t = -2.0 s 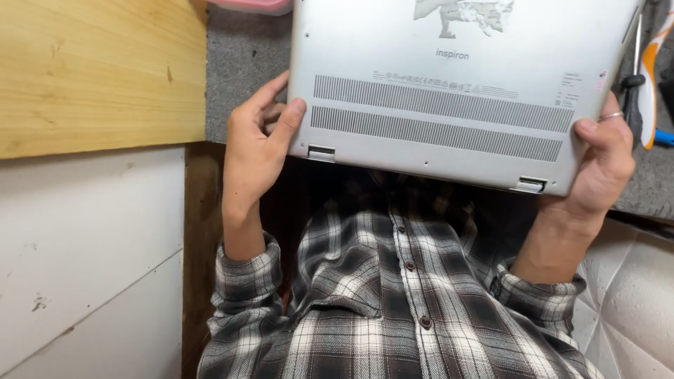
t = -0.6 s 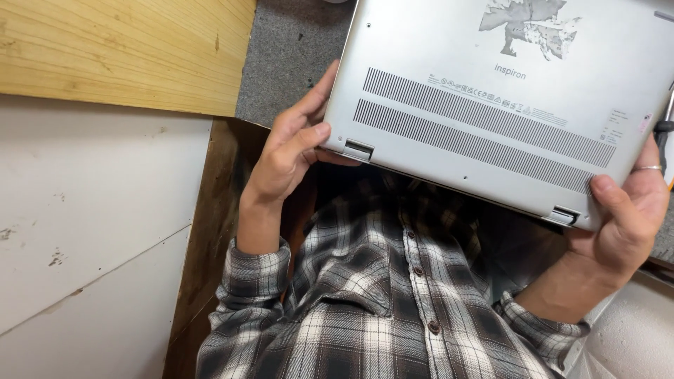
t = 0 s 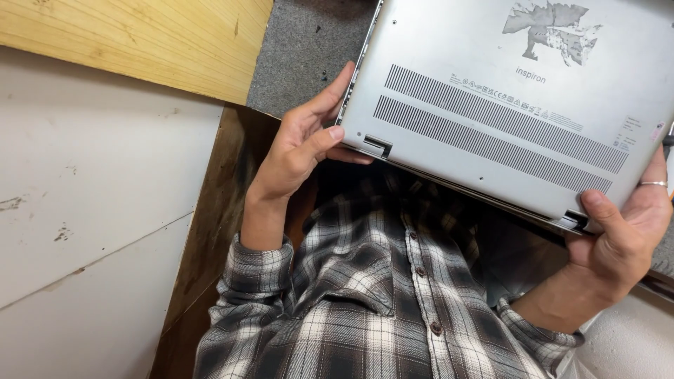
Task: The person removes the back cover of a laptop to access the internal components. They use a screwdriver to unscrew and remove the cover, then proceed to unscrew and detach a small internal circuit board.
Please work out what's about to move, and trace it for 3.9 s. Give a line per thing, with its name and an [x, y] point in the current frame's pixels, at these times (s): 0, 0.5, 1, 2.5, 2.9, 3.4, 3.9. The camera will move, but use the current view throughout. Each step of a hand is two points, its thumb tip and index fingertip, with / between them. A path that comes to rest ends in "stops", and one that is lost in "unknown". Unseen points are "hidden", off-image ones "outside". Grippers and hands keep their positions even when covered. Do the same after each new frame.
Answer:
silver laptop back cover: [529, 72] [528, 71] [532, 76] [521, 76] [523, 66] [520, 67] [529, 55]
left hand: [343, 127]/[349, 67] [367, 153]/[349, 66] [370, 159]/[354, 78] [346, 147]/[342, 76] [340, 136]/[341, 76] [339, 133]/[342, 79] [348, 119]/[348, 66]
right hand: [588, 190]/[645, 123] [590, 191]/[659, 122] [622, 185]/outside [610, 192]/[653, 137] [608, 192]/[649, 140] [594, 189]/[650, 140] [600, 173]/[655, 138]

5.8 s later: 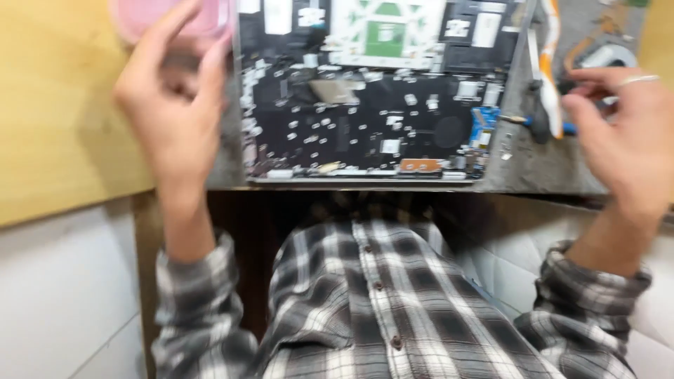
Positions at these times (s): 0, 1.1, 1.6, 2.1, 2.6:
long black-handled screwdriver: [537, 93] [392, 142] [332, 142] [319, 142] [311, 148]
left hand: [208, 41]/[182, 31] [232, 163]/[226, 146] [236, 155]/[229, 148] stops
right hand: [569, 95]/[563, 73] [434, 155]/[409, 132] [379, 138]/[336, 130] [365, 138]/[325, 131] [361, 143]/[315, 133]

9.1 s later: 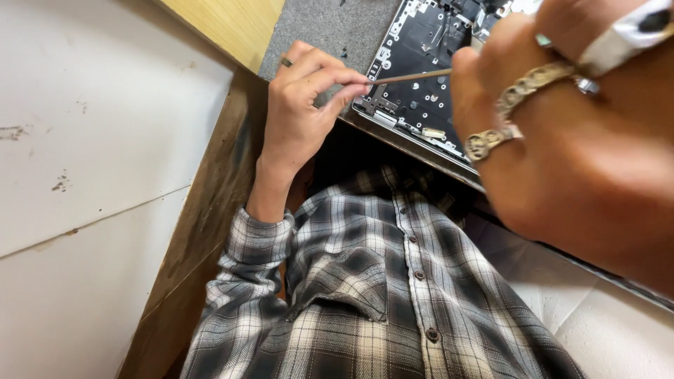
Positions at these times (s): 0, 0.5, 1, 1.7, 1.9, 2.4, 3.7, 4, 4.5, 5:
silver laptop back cover: hidden outside outside outside [607, 10] [548, 77] [523, 97] stops
long black-handled screwdriver: hidden hidden outside outside outside outside [657, 226] [652, 226] [647, 213] [634, 208]
left hand: [368, 86]/[361, 79] [360, 63]/[355, 37] outside outside outside [418, 81]/[409, 25] [389, 117]/[373, 46] [386, 113]/[377, 49] [381, 115]/[371, 96] [384, 113]/[373, 99]

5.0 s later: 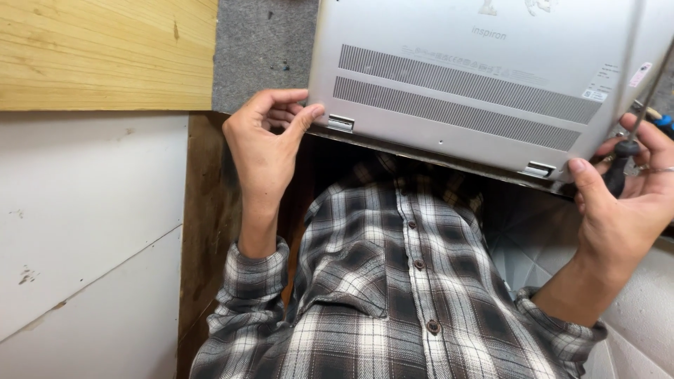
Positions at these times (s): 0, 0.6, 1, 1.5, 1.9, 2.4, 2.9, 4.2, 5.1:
silver laptop back cover: [487, 42] [508, 17] [514, 9] [518, 11] [542, 0] outside [579, 18] [537, 54] outside
silver laptop body with black interior: [483, 51] [482, 33] [482, 29] [481, 26] [493, 15] [510, 8] [532, 29] [531, 58] outside
long black-handled screwdriver: [630, 142] [611, 139] [603, 143] [585, 136] [609, 123] [615, 129] [647, 144] outside outside
left hand: [322, 105]/[307, 94] [319, 94]/[300, 75] [317, 92]/[295, 63] [322, 75]/[308, 47] [317, 59]/[317, 44] [330, 53]/[328, 34] [329, 88]/[326, 46] outside outside
right hand: [572, 154]/[628, 120] [564, 148]/[612, 117] [559, 151]/[603, 121] [557, 152]/[578, 131] [567, 152]/[587, 128] [585, 145]/[588, 126] [627, 141]/[618, 127] outside outside

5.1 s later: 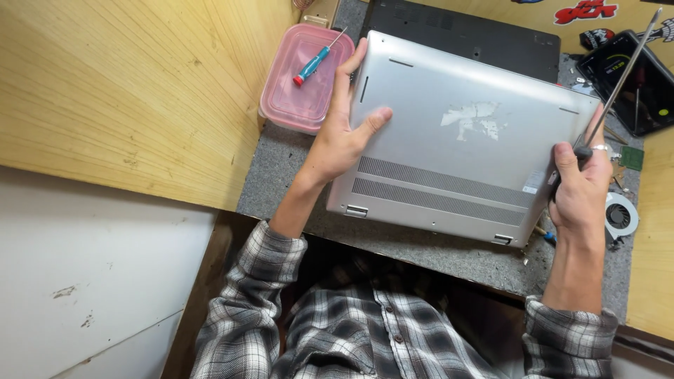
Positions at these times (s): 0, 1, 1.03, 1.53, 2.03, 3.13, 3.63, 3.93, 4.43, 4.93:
silver laptop back cover: [458, 142] [491, 161] [492, 164] [492, 161] [486, 156] [442, 143] [384, 161] stops
silver laptop body with black interior: [458, 145] [492, 164] [494, 167] [494, 164] [487, 159] [443, 147] [381, 165] stops
long black-handled screwdriver: [592, 137] [631, 157] [633, 158] [627, 146] [620, 158] hidden [423, 224] [419, 220] [421, 218] hidden
left hand: [392, 109]/[363, 45] [394, 80]/[391, 68] [395, 80]/[392, 69] [389, 79]/[387, 79] [383, 147]/[357, 88] [348, 191]/[330, 142] [332, 197]/[333, 175] [340, 199]/[346, 178] [341, 198]/[350, 176] [347, 201]/[353, 177]
right hand: [561, 141]/[598, 105] [610, 153]/[595, 156] [614, 152]/[597, 148] [607, 137]/[597, 162] [584, 160]/[593, 138] [571, 117]/[568, 117] [449, 233]/[429, 224] [443, 228]/[424, 219] [446, 228]/[426, 218] [404, 235]/[429, 236]

